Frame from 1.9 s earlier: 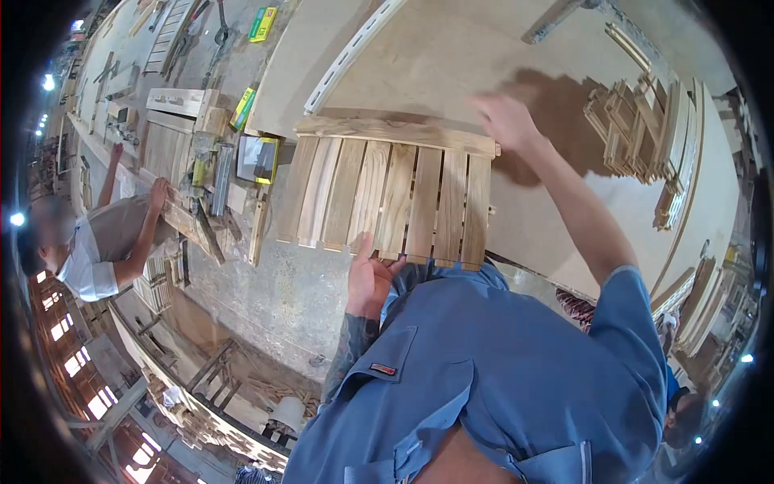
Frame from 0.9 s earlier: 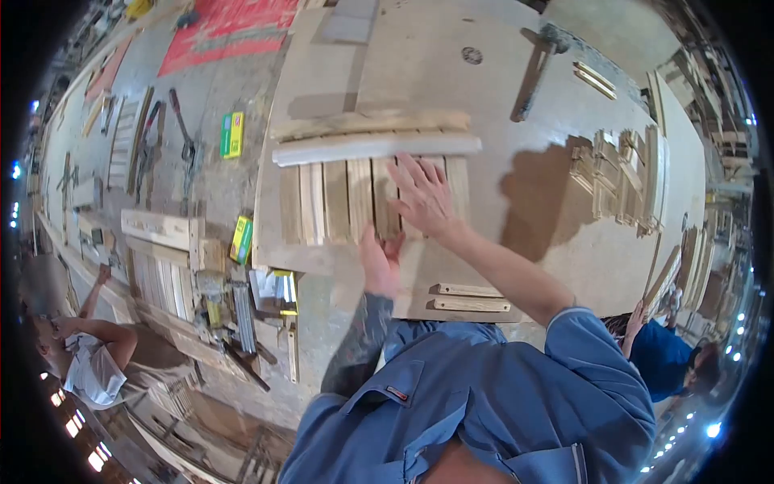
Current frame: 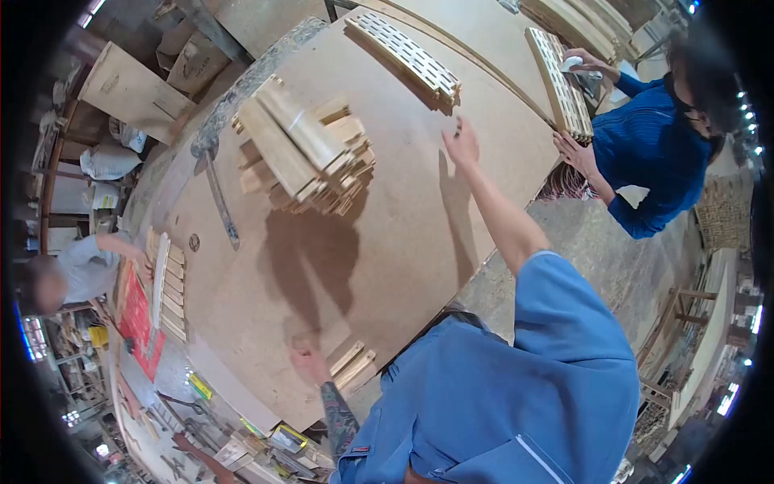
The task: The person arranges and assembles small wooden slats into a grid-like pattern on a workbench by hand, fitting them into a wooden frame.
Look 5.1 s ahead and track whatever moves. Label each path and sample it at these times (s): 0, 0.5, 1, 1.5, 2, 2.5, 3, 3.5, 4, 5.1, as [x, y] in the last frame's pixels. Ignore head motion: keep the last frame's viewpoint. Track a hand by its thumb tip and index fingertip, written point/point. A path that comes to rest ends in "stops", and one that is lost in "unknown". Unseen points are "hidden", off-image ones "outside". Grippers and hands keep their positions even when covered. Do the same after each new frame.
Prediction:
slotted wooden rail: [403, 58] [394, 54] [414, 236] [216, 339] [332, 385] [351, 373] [352, 364] stops
slotted wooden rail: [398, 63] [387, 58] [406, 231] [214, 337] stops
short wooden slat: hidden hidden hidden hidden hidden hidden hidden [279, 332] [271, 322] [264, 352]
short wooden slat: hidden hidden hidden hidden hidden hidden hidden [301, 299] [290, 293] [328, 268]
left hand: [305, 343]/[290, 341] [395, 257]/[376, 249] [398, 304]/[379, 296] [253, 374]/[238, 377] [316, 411]/[307, 402] [326, 400]/[315, 382] [292, 171]/[297, 182] [299, 357]/[296, 347] [289, 331]/[275, 331] [266, 352]/[256, 353]
right hand: [443, 130]/[458, 119] [407, 105]/[423, 96] [427, 314]/[428, 304] [357, 383]/[354, 371] [365, 355]/[336, 347] [382, 346]/[364, 338] [327, 140]/[342, 141] [318, 321]/[322, 312] [293, 324]/[299, 308] [320, 295]/[329, 266]

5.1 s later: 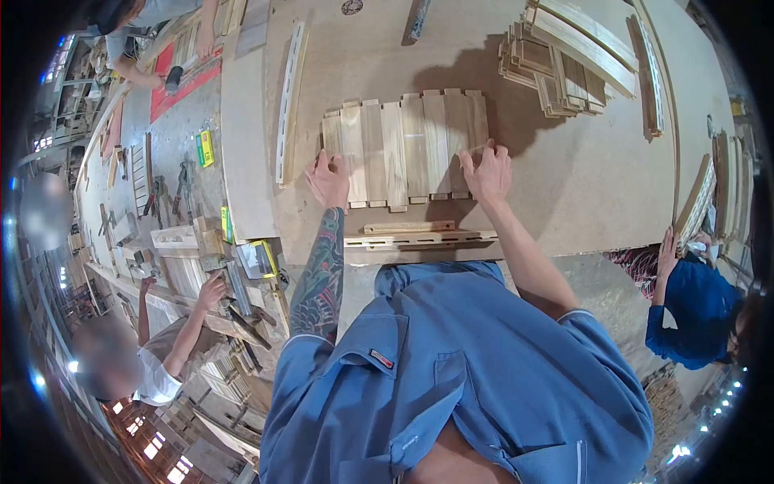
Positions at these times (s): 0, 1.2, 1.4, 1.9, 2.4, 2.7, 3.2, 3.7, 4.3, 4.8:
short wooden slat: [334, 157] [301, 259] hidden hidden hidden hidden hidden hidden hidden hidden
short wooden slat: [354, 155] [354, 155] [354, 155] [356, 169] [369, 205] [343, 248] hidden hidden hidden hidden
short wooden slat: [394, 156] [394, 156] [394, 156] [394, 156] [394, 156] [394, 156] [394, 156] [374, 188] [373, 247] hidden
left hand: [339, 159]/[322, 153] [247, 240]/[251, 217] [302, 249]/[292, 230] [299, 241]/[291, 223] [266, 247]/[266, 210] [254, 254]/[265, 214] [328, 245]/[319, 225] [331, 245]/[323, 220] [331, 255]/[322, 231] [368, 256]/[349, 225]
right hand: [463, 155]/[491, 140] [325, 260]/[323, 250] [341, 255]/[334, 251] [337, 131]/[341, 107] [358, 232]/[358, 223] [352, 260]/[344, 249] [366, 148]/[360, 124] [362, 190]/[364, 168] [373, 265]/[370, 251] [395, 234]/[377, 185]

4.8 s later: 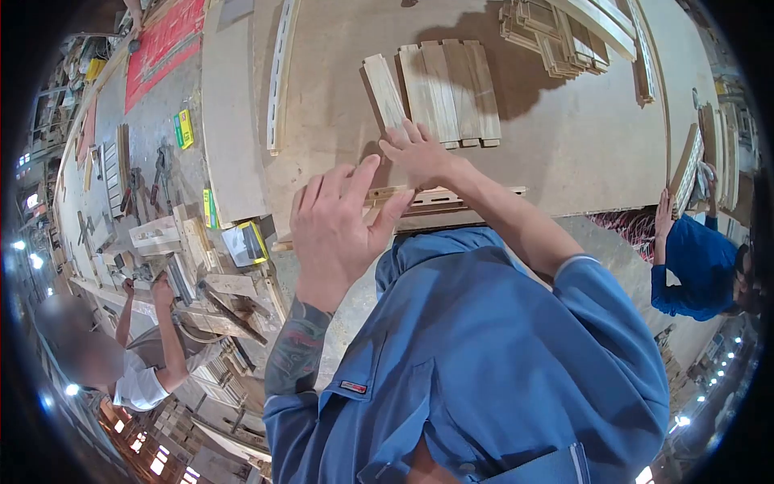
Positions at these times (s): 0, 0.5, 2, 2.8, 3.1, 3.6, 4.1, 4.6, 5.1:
short wooden slat: [387, 99] [387, 99] [387, 99] [363, 101] [352, 97] [352, 97] [352, 109] [482, 164] [459, 194]
short wooden slat: [418, 94] [420, 98] [415, 219] [415, 219] [415, 219] [415, 219] hidden hidden hidden
left hand: [401, 200]/[374, 168] [403, 211]/[373, 177] [445, 189]/[416, 159] [436, 185]/[400, 147] [436, 183]/[397, 146] [439, 191]/[400, 155] [447, 192]/[407, 159] [438, 189]/[420, 169] [444, 192]/[423, 167]
right hand: [407, 194]/[384, 141] [394, 115]/[411, 92] [437, 166]/[427, 135] [387, 176]/[360, 155] [374, 167]/[344, 151] [369, 169]/[344, 157] [380, 92]/[376, 84] [457, 200]/[450, 183] [449, 214]/[447, 201]

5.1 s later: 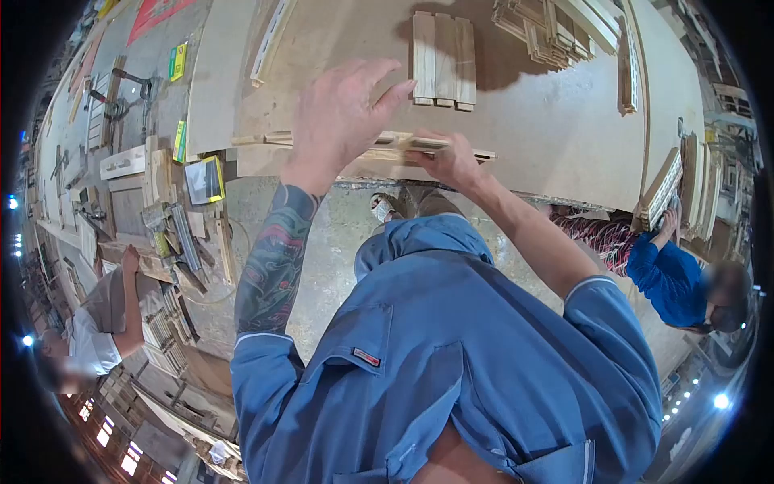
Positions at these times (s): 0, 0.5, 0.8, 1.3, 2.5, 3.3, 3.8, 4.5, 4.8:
short wooden slat: [424, 58] [417, 49] [391, 54] [391, 54] [396, 49] [507, 144] [494, 150] stops
short wooden slat: [445, 60] [445, 60] [445, 60] [445, 60] [445, 60] [445, 60] [445, 60] [548, 148] [510, 145]
short wooden slat: [466, 64] [466, 64] [466, 64] [467, 68] hidden hidden hidden [481, 158] [481, 158]
left hand: [406, 89]/[390, 70] [467, 104]/[437, 84] [472, 107]/[435, 86] [470, 113]/[430, 95] [506, 112]/[473, 92] [503, 102]/[482, 97] [504, 97]/[479, 89] [508, 112]/[480, 95] [507, 105]/[484, 95]
right hand: [412, 157]/[412, 145] [407, 86]/[415, 61] [403, 83]/[417, 57] [469, 80]/[485, 79] [395, 77]/[407, 47] [474, 158]/[472, 147] [459, 86]/[469, 67] [505, 156]/[505, 145] [494, 160]/[495, 146]

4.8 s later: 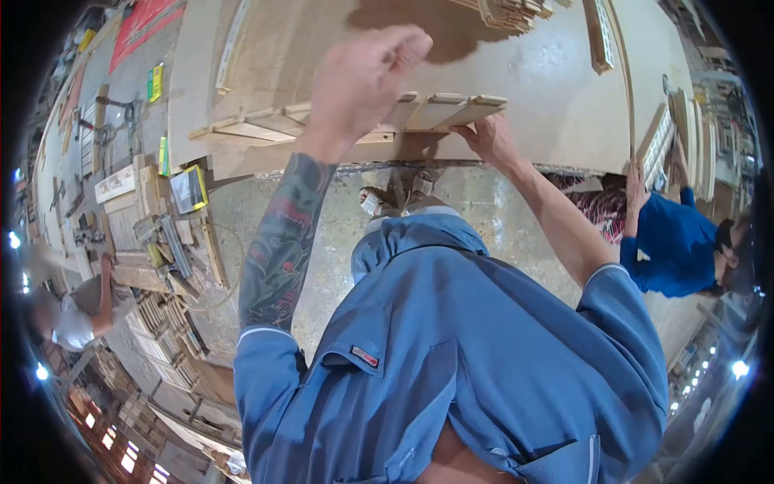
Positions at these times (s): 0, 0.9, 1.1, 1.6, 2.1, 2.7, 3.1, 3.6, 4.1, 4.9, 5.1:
slotted wooden rail: [375, 128] [253, 92] [238, 87] [232, 25] outside hidden hidden hidden hidden hidden hidden
slotted wooden rail: [232, 39] [249, 24] [254, 25] [243, 41] outside hidden hidden hidden hidden hidden hidden
short wooden slat: [220, 136] [216, 164] [216, 158] [197, 97] hidden hidden hidden hidden hidden hidden hidden
short wooden slat: [248, 128] [230, 157] [229, 151] [211, 90] hidden hidden hidden hidden hidden hidden hidden
short wooden slat: hidden [285, 141] [275, 133] [248, 72] hidden hidden hidden hidden hidden hidden hidden
short wooden slat: [276, 121] [244, 151] [241, 146] [221, 82] hidden hidden hidden hidden hidden hidden hidden
short wooden slat: [301, 114] [287, 151] [283, 144] [254, 85] hidden hidden hidden hidden hidden hidden hidden
short wooden slat: [435, 110] [348, 135] [337, 127] [306, 67] hidden hidden hidden hidden hidden hidden hidden
short wooden slat: [472, 113] [333, 121] [310, 110] [284, 43] hidden hidden hidden hidden hidden hidden hidden
short wooden slat: [402, 109] [307, 136] [295, 127] [260, 66] hidden hidden hidden hidden hidden hidden hidden
slotted wooden rail: hidden hidden hidden hidden hidden [582, 81] [570, 78] [385, 83] [223, 15] [345, 140] [345, 140]
slotted wooden rail: hidden hidden hidden hidden hidden [576, 79] [560, 75] [372, 85] [244, 14] [242, 7] [242, 7]
left hand: [423, 55]/[408, 55] [253, 190]/[275, 184] [249, 177]/[265, 178] [235, 103]/[249, 102] [268, 37]/[271, 37] [490, 91]/[484, 79] [580, 108]/[554, 87] [356, 145]/[348, 115] [213, 70]/[204, 69] [391, 25]/[384, 10] outside
right hand: [456, 130]/[455, 116] [253, 18]/[229, 19] [247, 13]/[242, 15] [234, 42]/[221, 23] [386, 90]/[388, 78] [549, 148]/[553, 147] [552, 153]/[563, 155] [492, 140]/[493, 134] [388, 132]/[395, 114] [540, 13]/[549, 4] outside

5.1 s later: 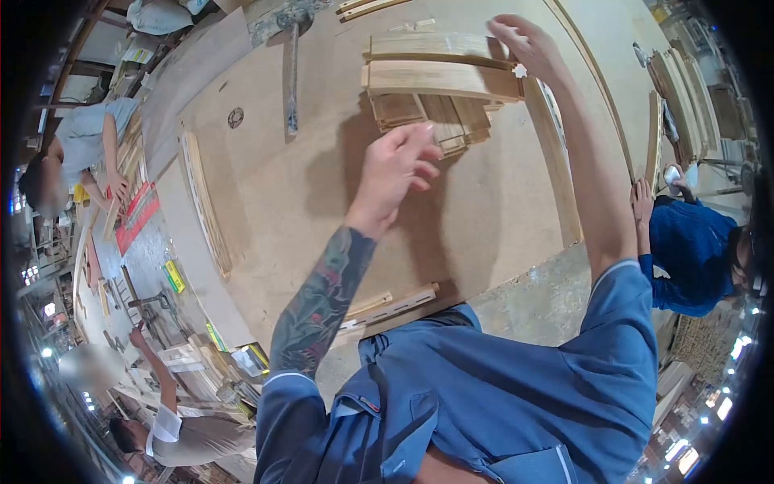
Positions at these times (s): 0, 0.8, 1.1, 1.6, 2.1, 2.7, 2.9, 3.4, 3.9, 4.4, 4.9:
bundle of wooden slats: [443, 81] [345, 213] [300, 262] [292, 249] [293, 258] [286, 255] [282, 262] stops
bundle of wooden slats: [438, 47] [381, 191] [357, 219] [345, 224] [364, 217] [359, 210] stops
short wooden slat: hidden hidden hidden hidden [293, 258] [293, 258] [293, 258] [303, 254] [271, 366] [259, 375] [270, 374]
left hand: [434, 135]/[429, 135] [362, 244]/[350, 218] [306, 277]/[298, 261] [304, 257]/[284, 252] [289, 260]/[270, 262] [271, 267]/[264, 257] [274, 265]/[258, 252] [289, 218]/[280, 203] [250, 360]/[250, 350] [242, 386]/[241, 378] [265, 392]/[257, 392]
right hand: [493, 25]/[499, 22] [395, 242]/[404, 216] [372, 246]/[387, 229] [336, 246]/[355, 232] [370, 224]/[397, 210] [385, 216]/[396, 191] [393, 210]/[401, 186] [427, 285]/[429, 267] [295, 361]/[292, 344] [287, 355]/[284, 348] [291, 356]/[277, 354]

